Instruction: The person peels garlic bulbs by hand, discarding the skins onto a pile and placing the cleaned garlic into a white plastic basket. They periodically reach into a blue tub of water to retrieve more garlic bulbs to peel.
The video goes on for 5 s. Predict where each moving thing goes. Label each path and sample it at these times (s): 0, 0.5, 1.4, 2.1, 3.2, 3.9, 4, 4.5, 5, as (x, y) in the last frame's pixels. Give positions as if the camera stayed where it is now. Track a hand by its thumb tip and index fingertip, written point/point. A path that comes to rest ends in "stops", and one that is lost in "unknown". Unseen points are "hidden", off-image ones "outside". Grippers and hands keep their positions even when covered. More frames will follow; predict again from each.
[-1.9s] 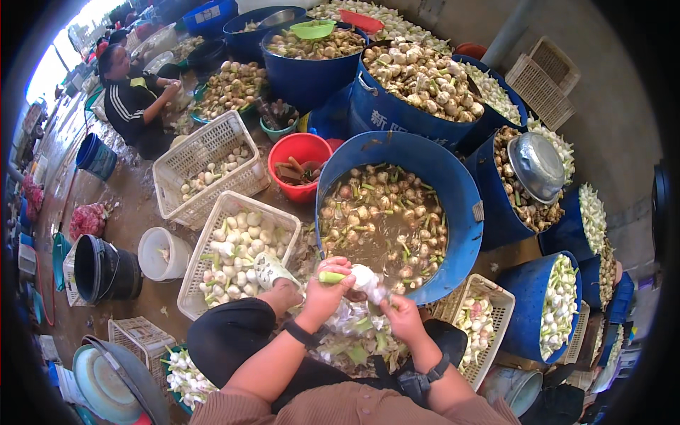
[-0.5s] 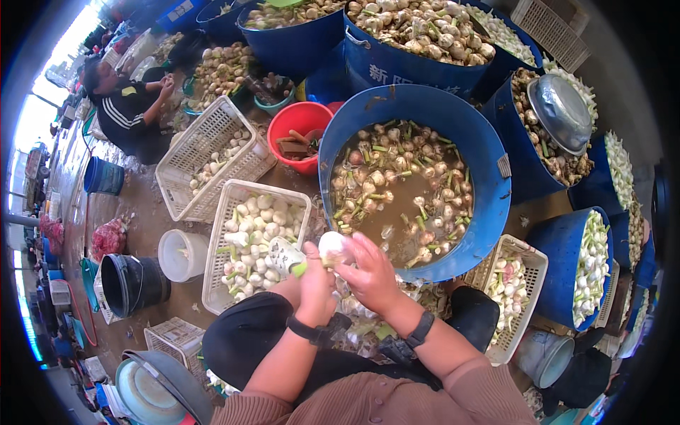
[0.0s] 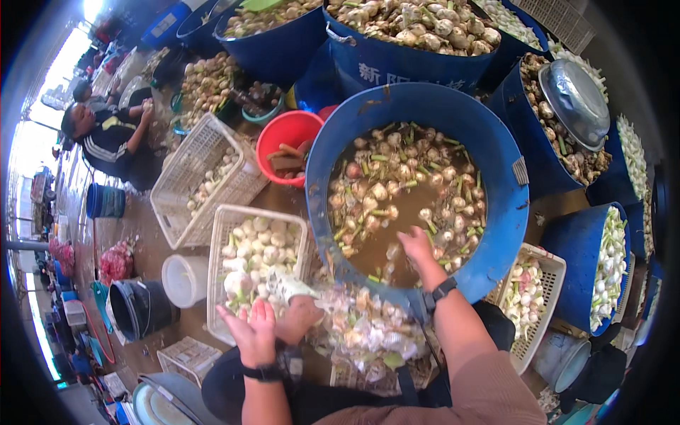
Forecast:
garlic bulb with green stem: hidden (348, 294) (345, 316) (337, 304) (319, 307) (323, 314) (320, 314) (309, 321) (283, 316)
left hand: (213, 311)/(239, 307) (334, 281)/(331, 276) (349, 327)/(348, 290) (322, 307)/(321, 301) (301, 304)/(308, 314) (309, 325)/(306, 320) (306, 328)/(303, 323) (295, 331)/(287, 326) (265, 319)/(257, 317)
right hand: (386, 240)/(391, 233) (351, 270)/(348, 265) (357, 321)/(359, 326) (377, 359)/(373, 348) (370, 335)/(381, 334) (321, 320)/(318, 301) (320, 315)/(315, 299) (321, 310)/(304, 302) (303, 310)/(300, 302)

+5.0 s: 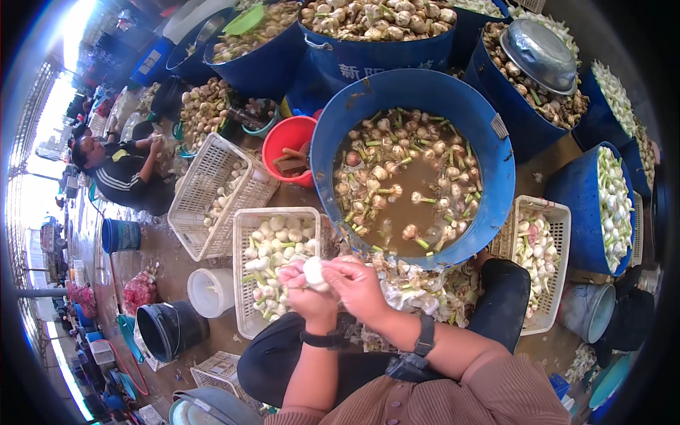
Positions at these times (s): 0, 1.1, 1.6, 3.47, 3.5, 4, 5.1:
garlic bulb with green stem: hidden (360, 252) (379, 270) hidden hidden hidden hidden
garlic bulb with green stem: hidden hidden hidden hidden hidden (372, 253) (381, 283)
left hand: (299, 278)/(291, 278) (361, 242)/(359, 239) (383, 284)/(379, 250) (311, 267)/(309, 263) (325, 261)/(320, 257) (374, 240)/(379, 248) (376, 296)/(369, 294)
right hand: (332, 263)/(329, 260) (376, 266)/(387, 266) (390, 258)/(390, 256) (419, 211)/(422, 208) (419, 212)/(423, 212) (385, 258)/(389, 264) (425, 295)/(425, 294)

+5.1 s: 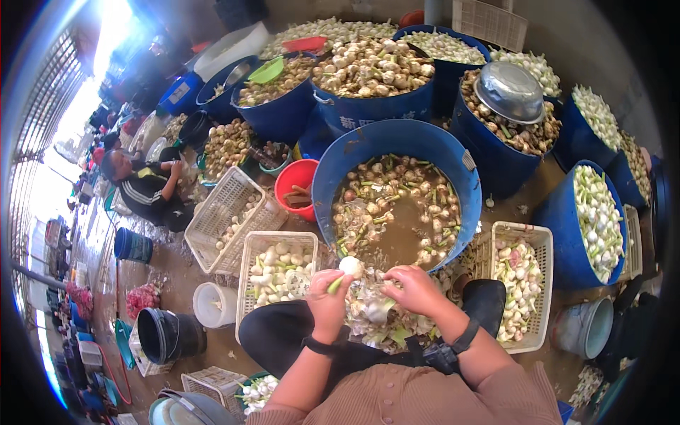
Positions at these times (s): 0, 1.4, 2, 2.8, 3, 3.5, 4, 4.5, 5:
garlic bulb with green stem: hidden (383, 265) (355, 278) (344, 261) (341, 265) (339, 266) (344, 271) (298, 269) hidden
left hand: (346, 278)/(340, 275) (351, 255)/(347, 258) (356, 265)/(362, 266) (332, 259)/(336, 260) (330, 258)/(334, 260) (326, 261)/(328, 269) (332, 270)/(334, 274) (286, 271)/(294, 270) (318, 256)/(318, 256)
right hand: (385, 281)/(387, 282) (384, 256)/(386, 254) (364, 278)/(370, 282) (372, 299)/(369, 294) (383, 305)/(387, 299) (376, 311)/(379, 308) (361, 275)/(368, 277) (370, 281)/(367, 276) (428, 246)/(422, 247)

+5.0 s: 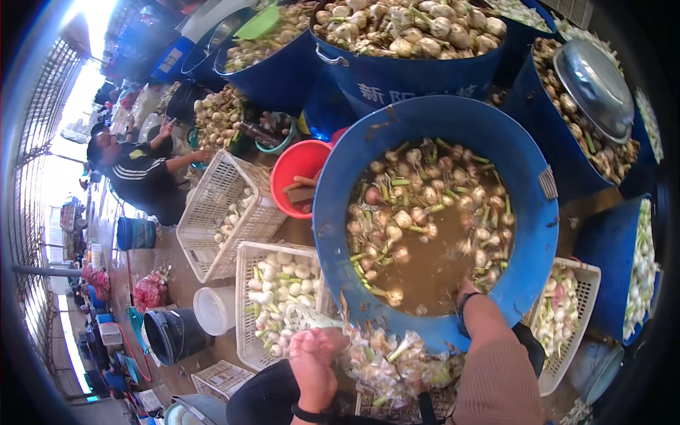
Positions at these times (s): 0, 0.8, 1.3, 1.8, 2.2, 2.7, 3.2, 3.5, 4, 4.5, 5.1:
garlic bulb with green stem: hidden (359, 364) (365, 376) (353, 359) (352, 363) (337, 361) (326, 369) (332, 357) (344, 361) (581, 357) hidden
left hand: (308, 335)/(308, 333) (360, 352)/(371, 354) (373, 394)/(371, 358) (331, 359)/(335, 352) (337, 359)/(334, 361) (327, 357)/(324, 358) (320, 370)/(318, 379) (320, 358)/(325, 363) (328, 363)/(329, 361) (360, 390)/(372, 375) (349, 328)/(349, 320)
right hand: (456, 268)/(448, 266) (370, 368)/(376, 368) (378, 361)/(380, 368) (383, 396)/(390, 392) (365, 368)/(371, 372) (353, 370)/(355, 365) (343, 383)/(348, 377) (363, 376)/(367, 376) (362, 349)/(359, 333) (460, 242)/(466, 228) (372, 323)/(385, 324)

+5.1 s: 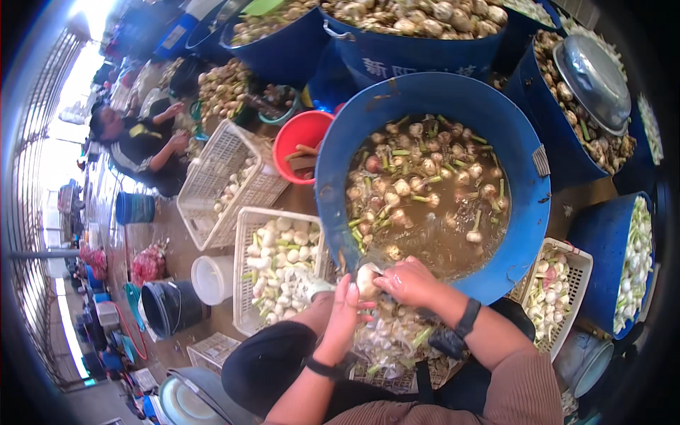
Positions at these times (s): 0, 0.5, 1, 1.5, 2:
garlic bulb with green stem: (369, 280) (364, 321) (363, 325) (395, 355) (330, 313)
left hand: (355, 286)/(355, 280) (358, 312)/(369, 305) (356, 321)/(369, 315) (370, 348)/(386, 339) (315, 316)/(313, 314)
right hand: (377, 283)/(389, 286) (374, 327)/(382, 330) (369, 343)/(389, 338) (387, 319)/(381, 317) (397, 358)/(406, 349)

